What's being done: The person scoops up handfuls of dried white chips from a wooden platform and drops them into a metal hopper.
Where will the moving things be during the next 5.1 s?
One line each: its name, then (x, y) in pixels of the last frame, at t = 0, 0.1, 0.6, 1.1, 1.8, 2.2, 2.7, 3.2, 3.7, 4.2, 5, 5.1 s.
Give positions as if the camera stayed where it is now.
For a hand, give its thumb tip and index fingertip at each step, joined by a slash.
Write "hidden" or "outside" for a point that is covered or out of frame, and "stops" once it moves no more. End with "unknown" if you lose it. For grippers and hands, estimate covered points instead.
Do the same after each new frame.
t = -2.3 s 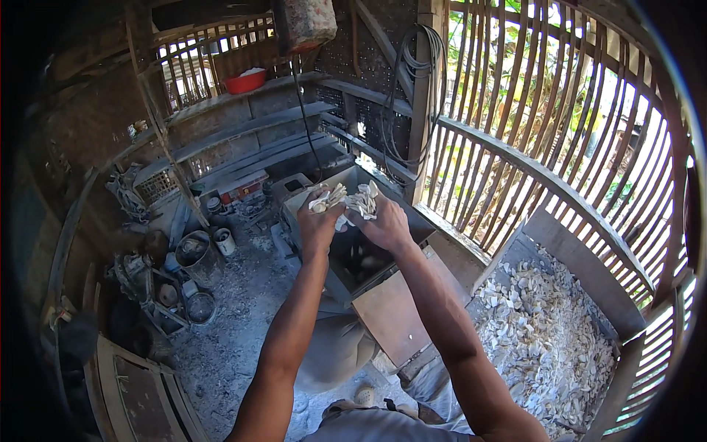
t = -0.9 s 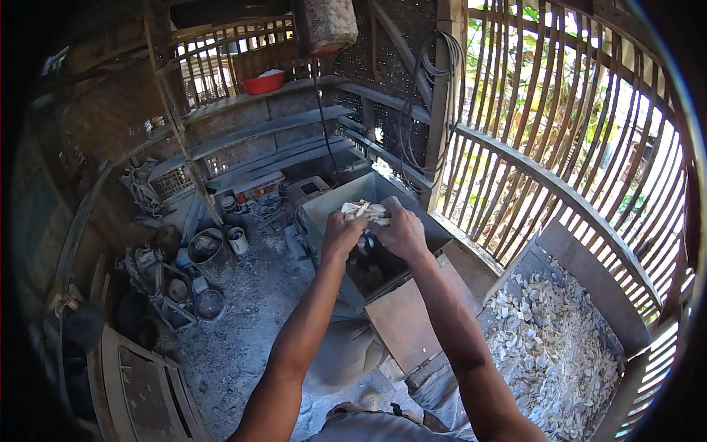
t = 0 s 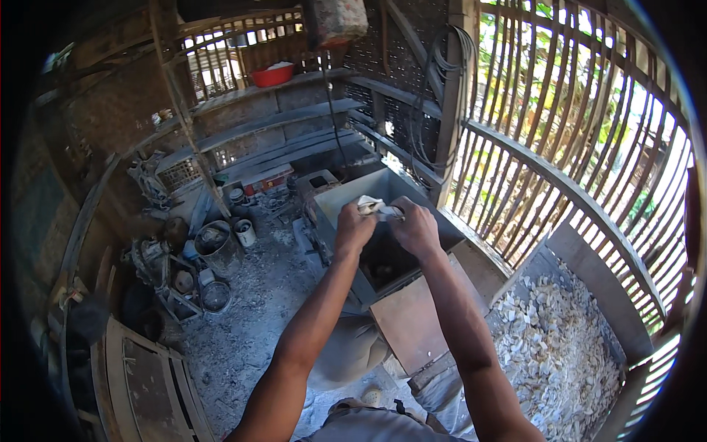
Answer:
handful of dried white chips: hidden hidden hidden hidden hidden (544, 384) (563, 371) (575, 367) (566, 344) (547, 286) (386, 204) (385, 206)
left hand: (378, 214)/(376, 207) (378, 215)/(375, 204) (369, 218)/(372, 205) (424, 266)/(425, 249) (544, 368)/(545, 352) (550, 365)/(551, 357) (564, 363)/(564, 355) (576, 357)/(576, 349) (566, 334)/(565, 326) (538, 273)/(535, 265) (376, 194)/(373, 192) (376, 196)/(370, 193)
right hand: (390, 218)/(394, 209) (389, 218)/(392, 209) (390, 215)/(391, 204) (512, 342)/(536, 332) (518, 402)/(557, 401) (522, 395)/(560, 388) (552, 376)/(569, 370) (564, 371)/(580, 364) (555, 350)/(573, 341) (532, 293)/(553, 278) (379, 214)/(389, 195) (380, 216)/(390, 197)

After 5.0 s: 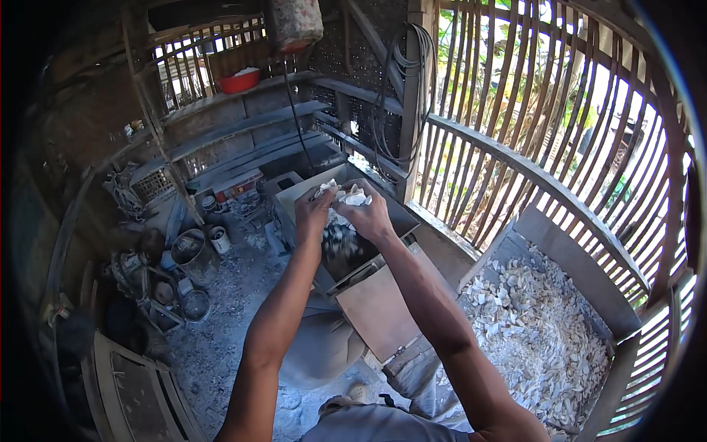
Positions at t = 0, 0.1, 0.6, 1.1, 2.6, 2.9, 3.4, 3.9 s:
handful of dried white chips: (344, 198) (343, 200) (339, 200) (340, 199) (333, 210) hidden hidden hidden
left hand: (333, 188)/(331, 187) (334, 191)/(329, 189) (330, 191)/(319, 191) (332, 186)/(327, 192) (332, 195)/(326, 198) (321, 186)/(316, 188) (331, 199)/(336, 179) (466, 406)/(502, 374)
right hand: (337, 207)/(347, 189) (338, 209)/(347, 191) (341, 210)/(349, 191) (344, 211)/(350, 191) (342, 217)/(350, 194) (337, 225)/(343, 218) (451, 295)/(471, 277) (471, 413)/(517, 405)

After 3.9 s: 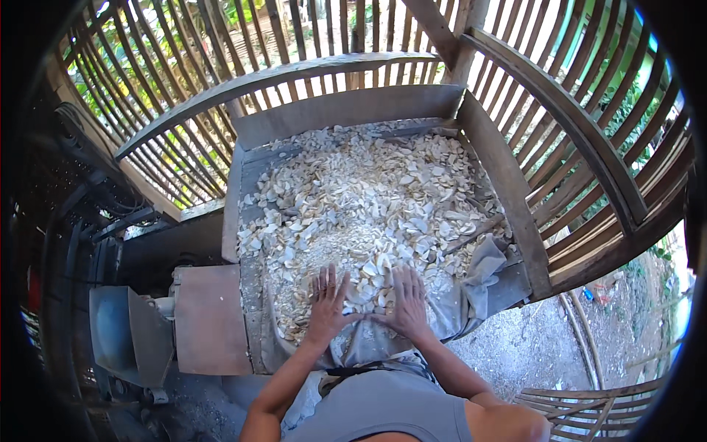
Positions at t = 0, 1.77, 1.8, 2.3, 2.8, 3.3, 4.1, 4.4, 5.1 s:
handful of dried white chips: hidden (364, 199) (363, 199) (316, 205) (125, 250) (104, 314) (106, 317) (107, 320) (109, 323)
left hand: (358, 317)/(345, 271) (359, 195)/(351, 185) (357, 195)/(348, 185) (308, 202)/(297, 191) (111, 258)/(108, 247) (94, 316)/(92, 312) (105, 321)/(97, 320) (111, 327)/(101, 324) (112, 329)/(105, 328)
right hand: (369, 318)/(398, 270) (359, 214)/(369, 187) (358, 213)/(368, 186) (313, 217)/(320, 189) (128, 271)/(119, 234) (105, 326)/(98, 300) (113, 322)/(105, 304) (112, 327)/(103, 308) (115, 328)/(107, 311)

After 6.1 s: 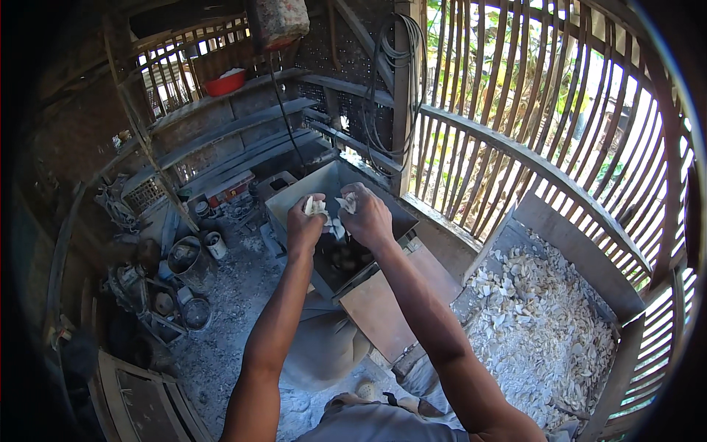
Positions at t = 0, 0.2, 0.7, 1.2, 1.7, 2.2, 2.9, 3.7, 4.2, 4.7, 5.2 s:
handful of dried white chips: hidden hidden hidden hidden hidden hidden hidden (546, 348) (554, 336) (555, 322) (536, 314)
left hand: (325, 215)/(322, 199) (323, 215)/(321, 197) (326, 211)/(322, 198) (306, 212)/(316, 196) (418, 290)/(417, 270) (523, 350)/(528, 331) (539, 313)/(536, 304) (546, 340)/(544, 328) (555, 322)/(554, 320) (554, 311)/(553, 307) (532, 303)/(533, 303)
right hand: (342, 213)/(347, 193) (343, 213)/(345, 194) (342, 208)/(344, 198) (393, 213)/(399, 204) (560, 370)/(569, 374) (556, 346)/(570, 343) (549, 322)/(556, 314) (529, 365)/(557, 342) (550, 340)/(563, 326) (548, 328)/(560, 315) (528, 320)/(538, 306)

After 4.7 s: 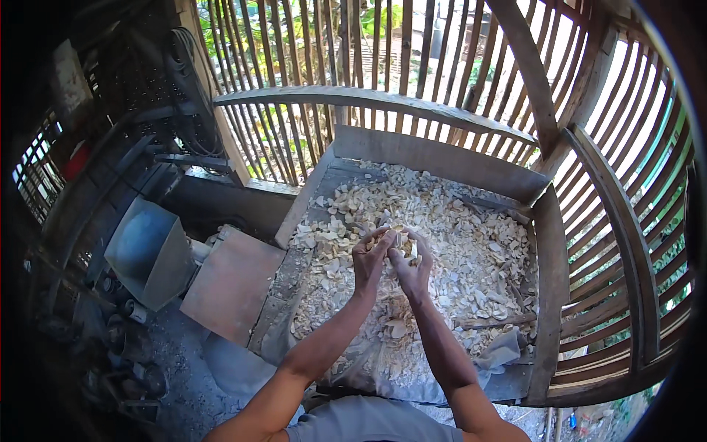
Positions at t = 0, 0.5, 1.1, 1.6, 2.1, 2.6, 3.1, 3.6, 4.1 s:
handful of dried white chips: (399, 244) (367, 246) (160, 176) (143, 226) (138, 231) (140, 232) (142, 237) stops
left hand: (387, 235)/(388, 231) (352, 238)/(357, 236) (142, 176)/(151, 173) (135, 223)/(137, 221) (130, 226)/(133, 229) (139, 237)/(137, 231) (136, 230)/(138, 232) (142, 238)/(141, 234) (142, 237)/(143, 231)
right hand: (392, 255)/(403, 234) (361, 256)/(369, 236) (149, 191)/(163, 165) (145, 232)/(143, 215) (141, 239)/(144, 221) (140, 238)/(148, 226) (146, 240)/(149, 227) (150, 239)/(150, 229) (145, 242)/(150, 229)

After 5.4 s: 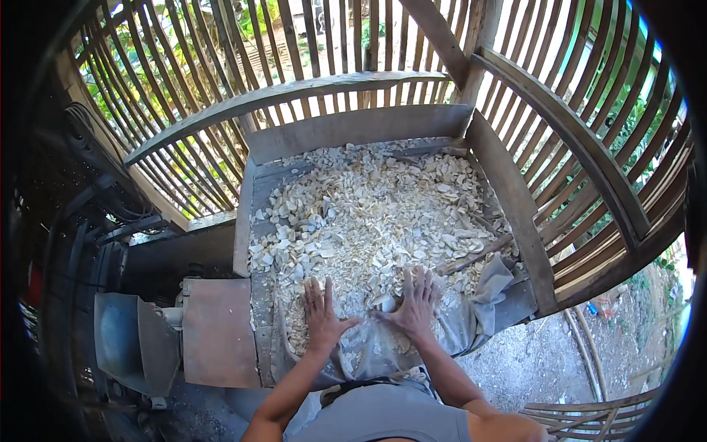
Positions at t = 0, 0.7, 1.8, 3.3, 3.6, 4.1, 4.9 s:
handful of dried white chips: hidden hidden (359, 216) (115, 318) (114, 324) (113, 328) (115, 339)
left hand: (361, 321)/(326, 280) (374, 218)/(348, 201) (343, 211)/(343, 204) (106, 317)/(113, 318) (107, 324)/(107, 323) (106, 333)/(106, 330) (99, 327)/(107, 336)
right hand: (373, 314)/(408, 270) (389, 254)/(420, 216) (350, 229)/(354, 207) (120, 334)/(112, 315) stops

